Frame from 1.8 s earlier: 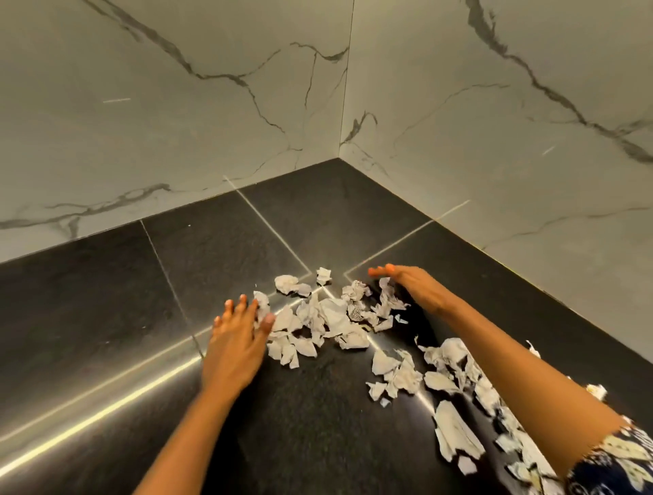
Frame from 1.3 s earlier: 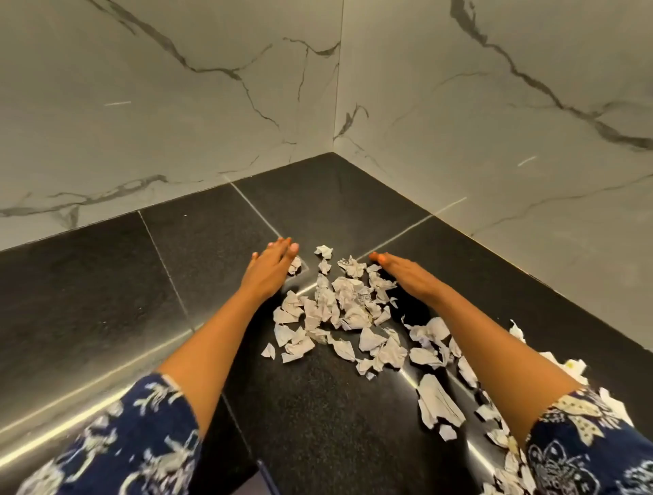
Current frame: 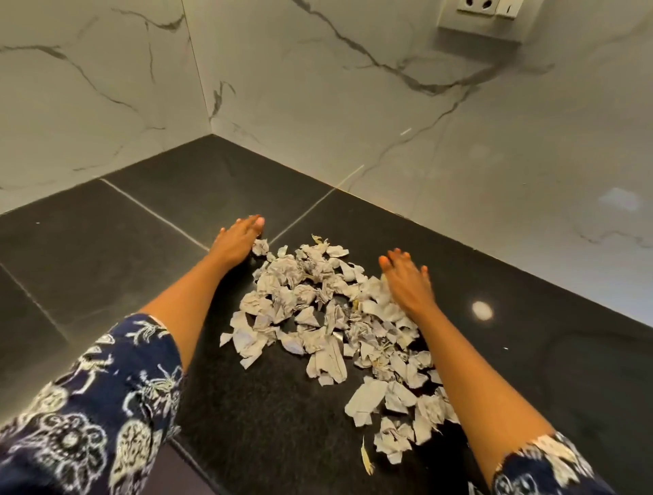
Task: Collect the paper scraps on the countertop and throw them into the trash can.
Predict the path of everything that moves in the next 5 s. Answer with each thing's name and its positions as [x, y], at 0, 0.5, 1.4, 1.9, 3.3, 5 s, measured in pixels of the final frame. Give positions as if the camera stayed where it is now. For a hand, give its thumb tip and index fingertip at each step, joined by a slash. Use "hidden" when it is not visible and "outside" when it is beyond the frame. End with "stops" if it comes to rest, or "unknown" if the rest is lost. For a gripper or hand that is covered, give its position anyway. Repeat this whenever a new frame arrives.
pile of white paper scraps: [332, 316] [322, 314] [354, 347] [351, 346] [362, 318] [366, 300]
left hand: [260, 220]/[257, 217] [270, 224]/[283, 232] [255, 291]/[264, 282] [305, 269]/[301, 258] [366, 387]/[356, 364] unknown
right hand: [383, 258]/[389, 251] [311, 239]/[304, 244] [403, 272]/[396, 270] [401, 258]/[383, 265] [437, 385]/[426, 365] unknown

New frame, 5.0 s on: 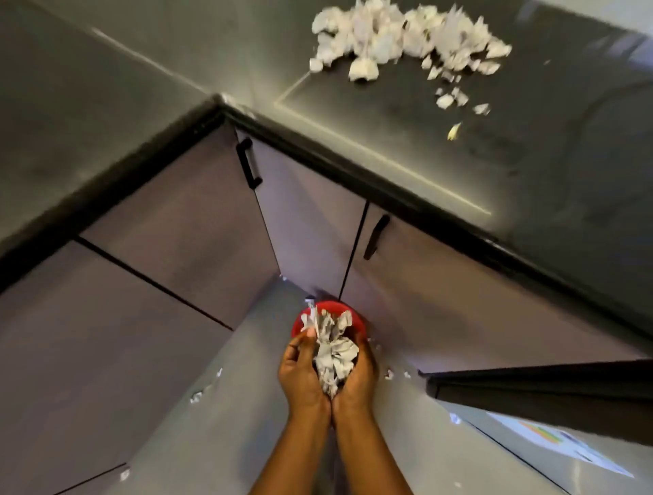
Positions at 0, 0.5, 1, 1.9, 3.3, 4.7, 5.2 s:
pile of white paper scraps: [403, 36] [403, 36] [403, 36] [414, 21] [456, 12] stops
handful of white paper scraps: hidden hidden hidden hidden [405, 74] [367, 92] [340, 341]

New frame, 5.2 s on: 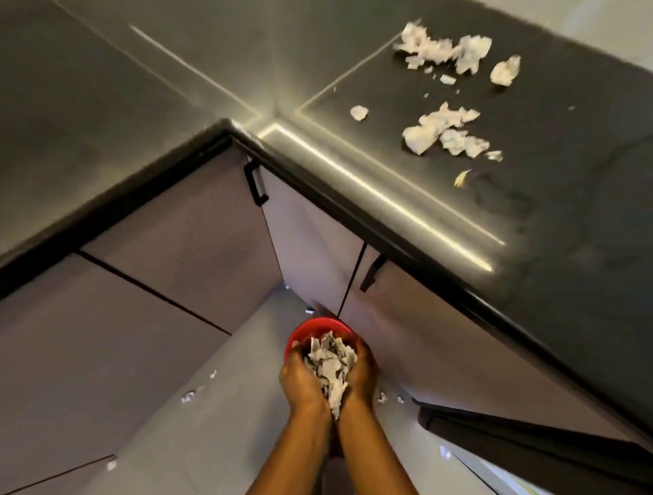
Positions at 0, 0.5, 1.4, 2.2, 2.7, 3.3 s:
pile of white paper scraps: [449, 92] [449, 92] [449, 92] [460, 40] [445, 80] [446, 133]
left hand: [302, 342]/[319, 334] [287, 341]/[304, 343] [309, 233]/[320, 223] [438, 78]/[417, 50] outside/[435, 36] [430, 13]/[431, 55]

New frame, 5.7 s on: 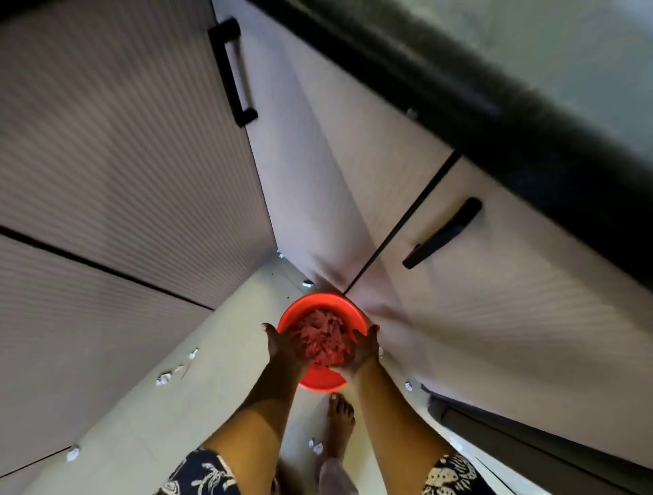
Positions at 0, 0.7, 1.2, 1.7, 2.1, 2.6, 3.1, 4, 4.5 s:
pile of white paper scraps: hidden outside outside outside outside outside outside [566, 18] outside
left hand: [273, 318]/[304, 321] outside outside outside outside outside outside outside [329, 144]/[398, 93]
right hand: [374, 312]/[335, 321] outside outside outside outside outside outside outside unknown

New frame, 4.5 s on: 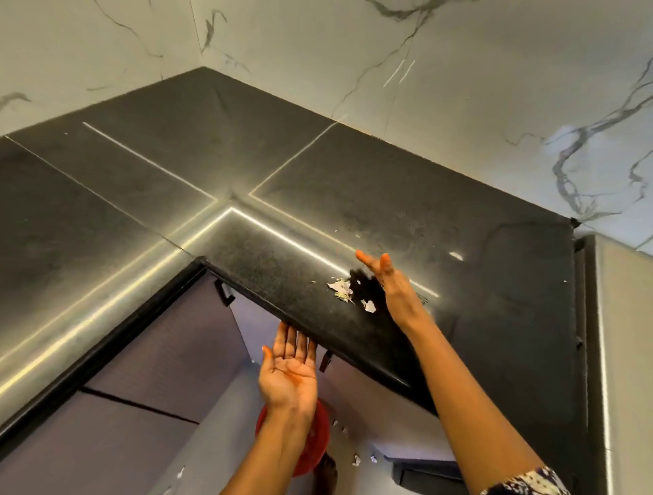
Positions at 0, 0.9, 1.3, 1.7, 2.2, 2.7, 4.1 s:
pile of white paper scraps: [346, 292] [323, 322] [301, 326] [289, 332] [280, 326] [278, 326] [292, 435]
left hand: [269, 342]/[291, 319] [266, 347]/[271, 316] [268, 347]/[271, 317] [268, 349]/[272, 317] [263, 338]/[267, 307] [256, 344]/[256, 313] [269, 432]/[282, 423]
right hand: [383, 252]/[353, 250] [361, 357]/[351, 306] [335, 336]/[307, 299] [332, 335]/[301, 301] [299, 345]/[278, 302] [313, 285]/[306, 249] [306, 422]/[300, 420]

